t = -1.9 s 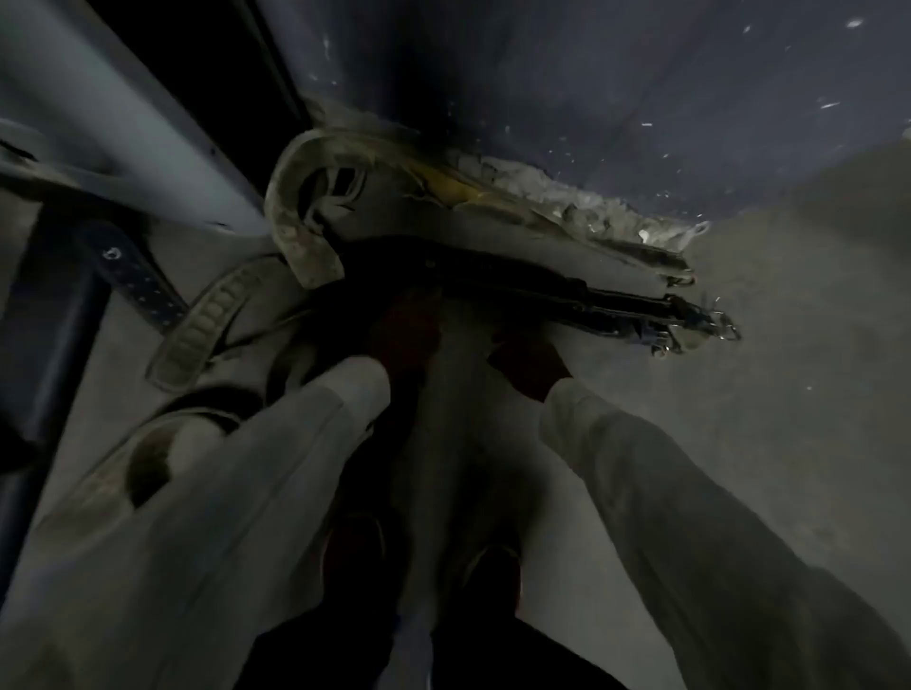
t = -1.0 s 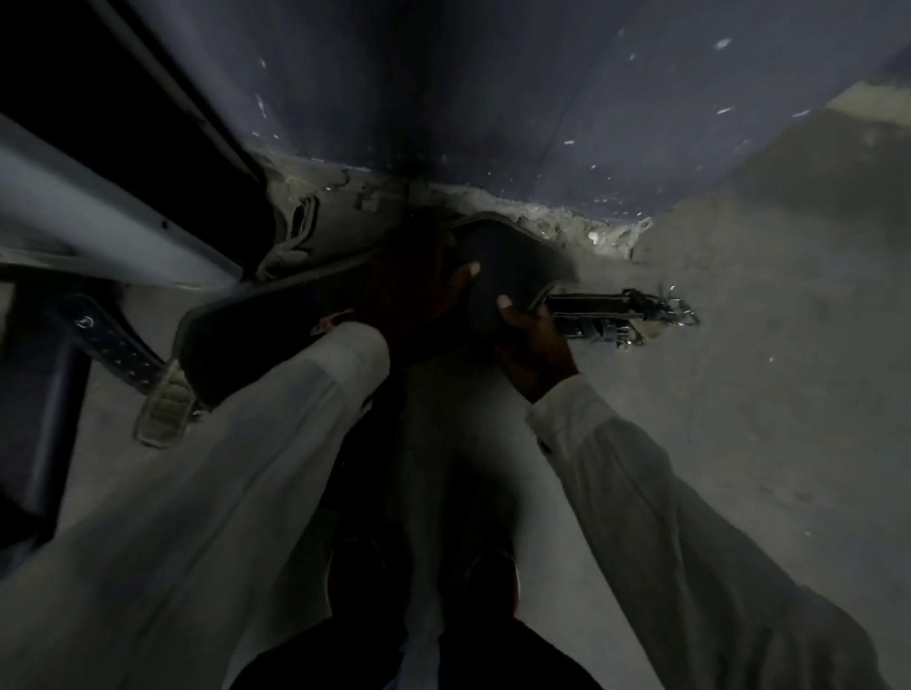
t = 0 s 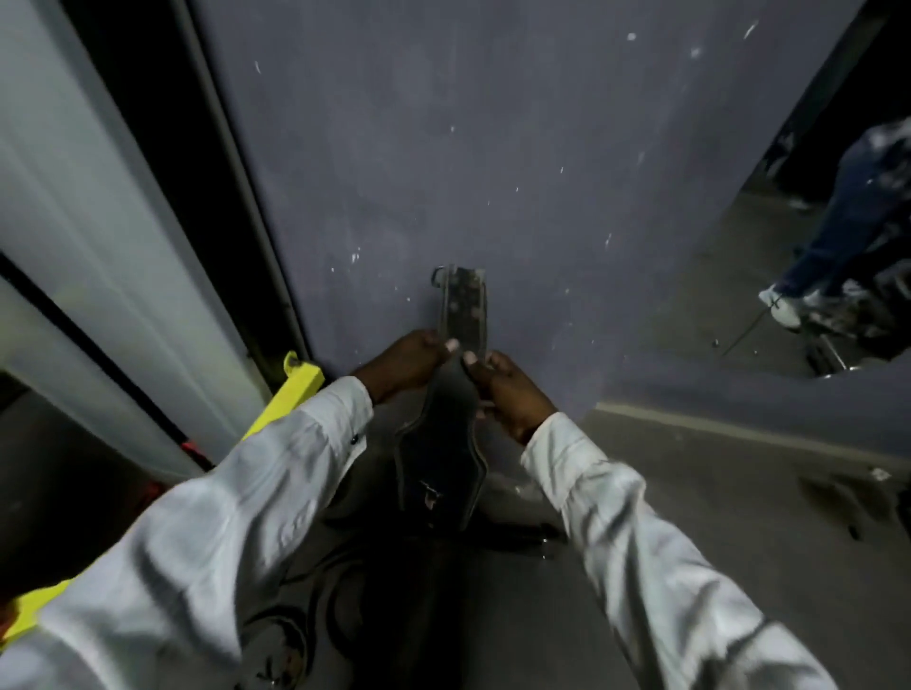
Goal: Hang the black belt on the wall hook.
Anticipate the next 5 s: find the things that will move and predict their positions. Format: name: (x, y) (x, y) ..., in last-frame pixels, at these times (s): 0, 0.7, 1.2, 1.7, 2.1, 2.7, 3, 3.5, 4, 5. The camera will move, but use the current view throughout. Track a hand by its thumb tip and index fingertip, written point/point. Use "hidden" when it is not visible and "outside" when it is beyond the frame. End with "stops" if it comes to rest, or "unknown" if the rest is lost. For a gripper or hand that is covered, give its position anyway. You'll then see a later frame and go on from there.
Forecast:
wide black leather belt with red logo: (437, 469) (532, 382) (522, 304) (505, 235) (523, 222) (517, 195) (509, 191) (501, 196) (483, 187) (512, 151)
left hand: (451, 348)/(450, 357) (552, 147)/(560, 105) outside outside outside outside outside outside outside (470, 132)/(486, 60)
right hand: (462, 357)/(462, 364) (608, 53)/(621, 35) outside outside outside (586, 135)/(607, 54) (562, 176)/(575, 121) outside outside outside

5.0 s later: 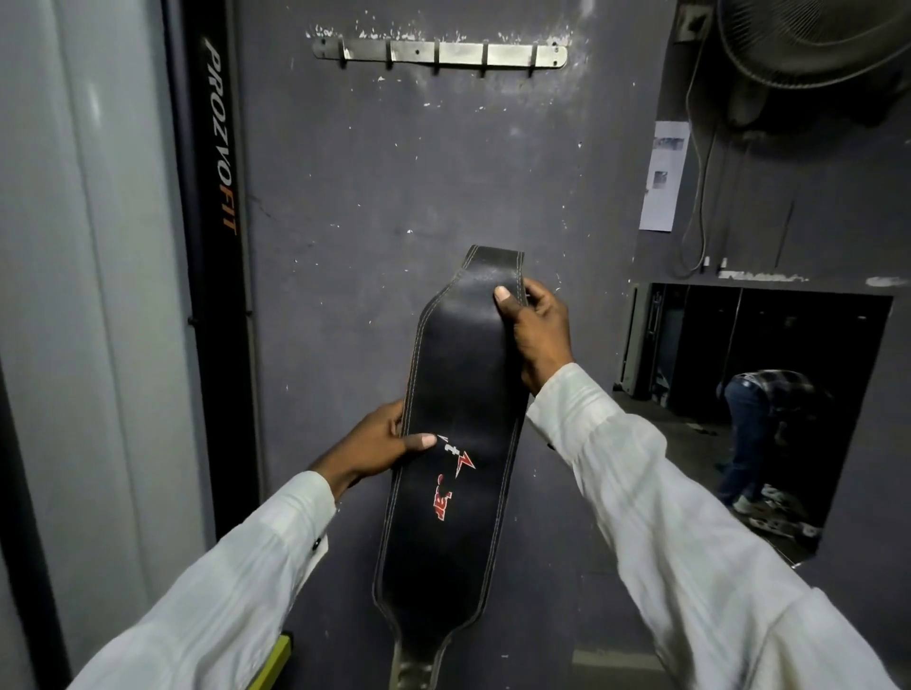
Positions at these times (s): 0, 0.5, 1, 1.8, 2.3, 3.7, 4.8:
wide black leather belt with red logo: (455, 434) (449, 487) (455, 573) (443, 563) (469, 441) (503, 363) (509, 362)
left hand: (435, 436)/(439, 404) (441, 317)/(446, 324) (448, 323)/(456, 340) (454, 314)/(436, 292) (492, 243)/(465, 202) (508, 240)/(507, 228) (496, 315)/(487, 310)
right hand: (493, 298)/(494, 284) (463, 355)/(462, 347) (469, 366)/(471, 365) (461, 328)/(476, 284) (501, 257)/(529, 214) (529, 254)/(529, 250) (523, 320)/(534, 310)

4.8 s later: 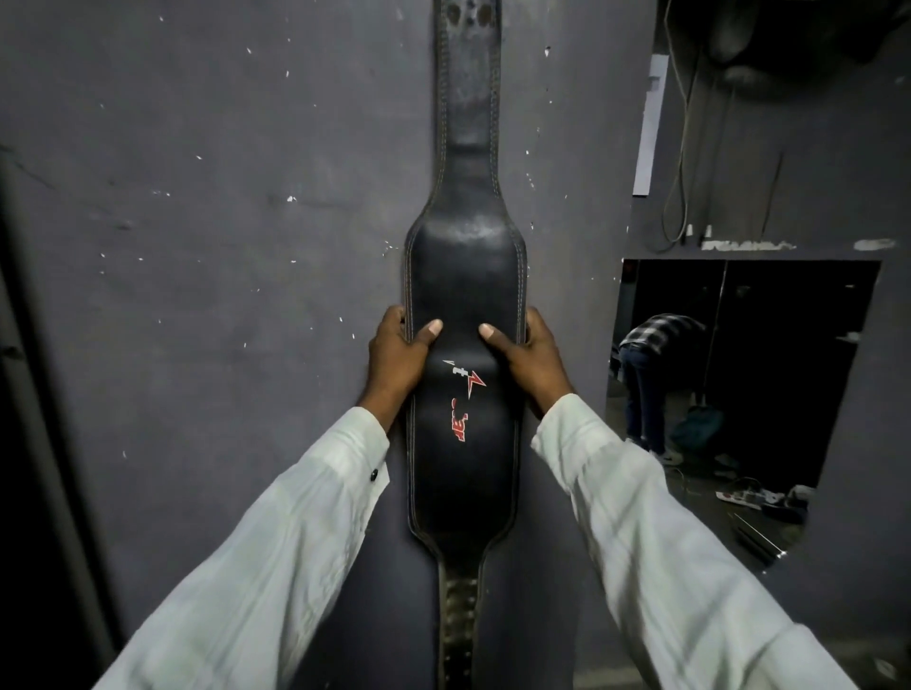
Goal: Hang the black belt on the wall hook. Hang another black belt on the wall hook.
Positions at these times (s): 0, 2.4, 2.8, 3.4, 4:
wide black leather belt with red logo: (464, 377) hidden hidden (526, 436) (526, 436)

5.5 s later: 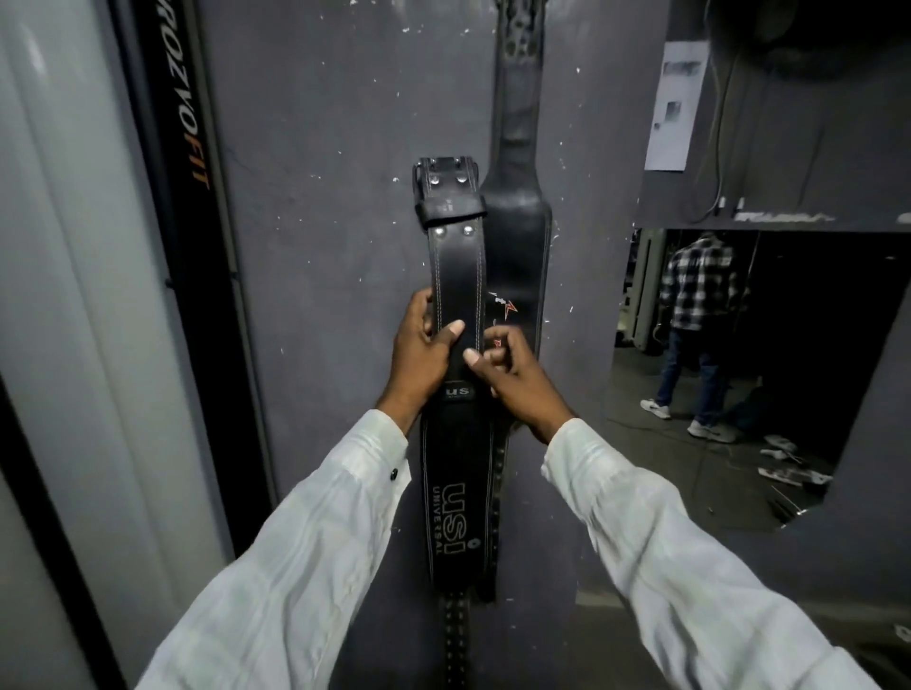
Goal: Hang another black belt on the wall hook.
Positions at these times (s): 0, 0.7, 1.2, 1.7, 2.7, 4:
black USI leather belt: (455, 469) (475, 466) (475, 468) (484, 429) (464, 425) (454, 551)
left hand: (457, 326)/(449, 298) (455, 275)/(441, 249) (472, 273)/(461, 241) (495, 352)/(488, 319) (459, 434)/(455, 396) (443, 278)/(449, 304)
right hand: (470, 354)/(477, 343) (477, 390)/(472, 378) (479, 433)/(473, 408) (498, 306)/(498, 276) (482, 280)/(481, 251) (474, 323)/(481, 319)

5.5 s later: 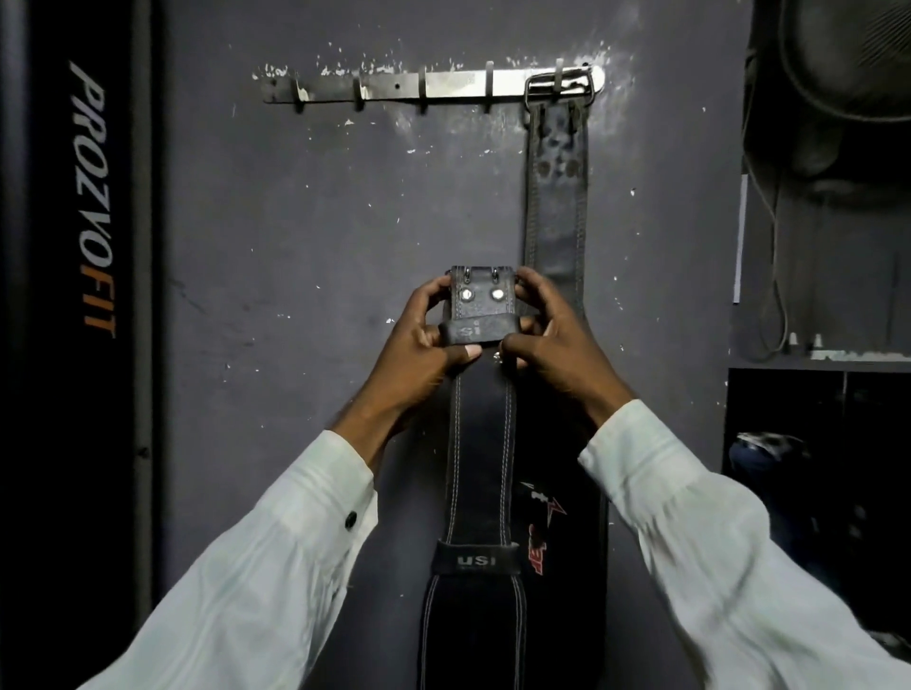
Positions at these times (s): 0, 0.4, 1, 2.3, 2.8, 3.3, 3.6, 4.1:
black USI leather belt: (474, 619) (470, 558) (460, 445) (445, 549) (421, 577) (393, 604) (383, 659) (445, 674)
left hand: (469, 359)/(457, 289) (479, 329)/(444, 244) (460, 152)/(483, 111) (461, 459)/(447, 411) (459, 520)/(452, 476) (459, 582)/(447, 542) (454, 596)/(451, 567) outside
right hand: (505, 349)/(515, 277) (495, 321)/(503, 231) (493, 135)/(490, 100) (472, 430)/(487, 407) (472, 507)/(494, 468) (462, 606)/(476, 560) (467, 619)/(476, 599) outside

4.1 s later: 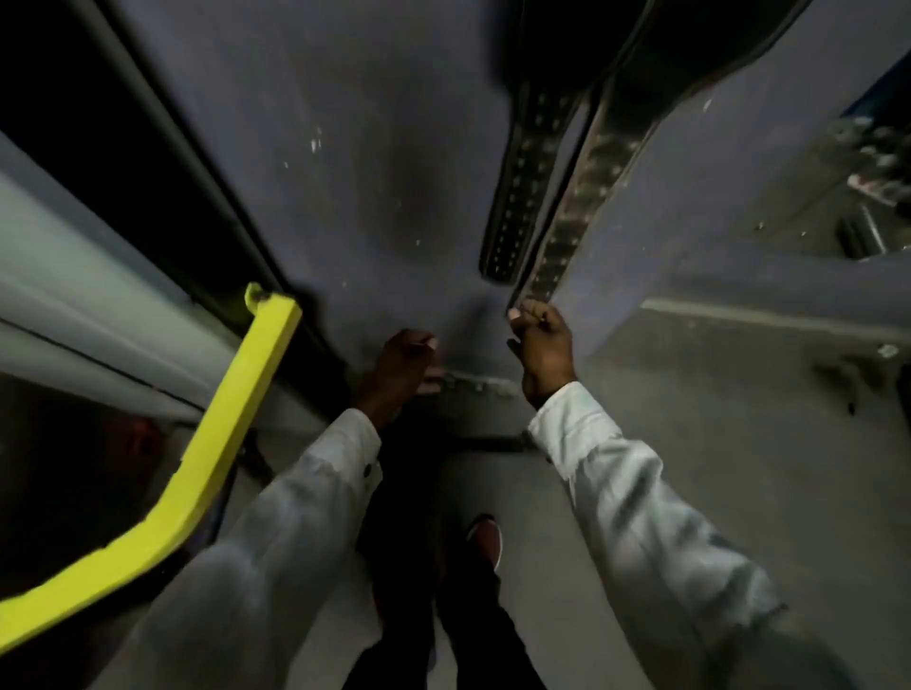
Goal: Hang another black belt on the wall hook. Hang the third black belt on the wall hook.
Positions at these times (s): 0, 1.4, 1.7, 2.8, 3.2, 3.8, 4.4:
black USI leather belt: (477, 444) hidden (437, 430) (591, 566) (626, 536) (638, 173) hidden

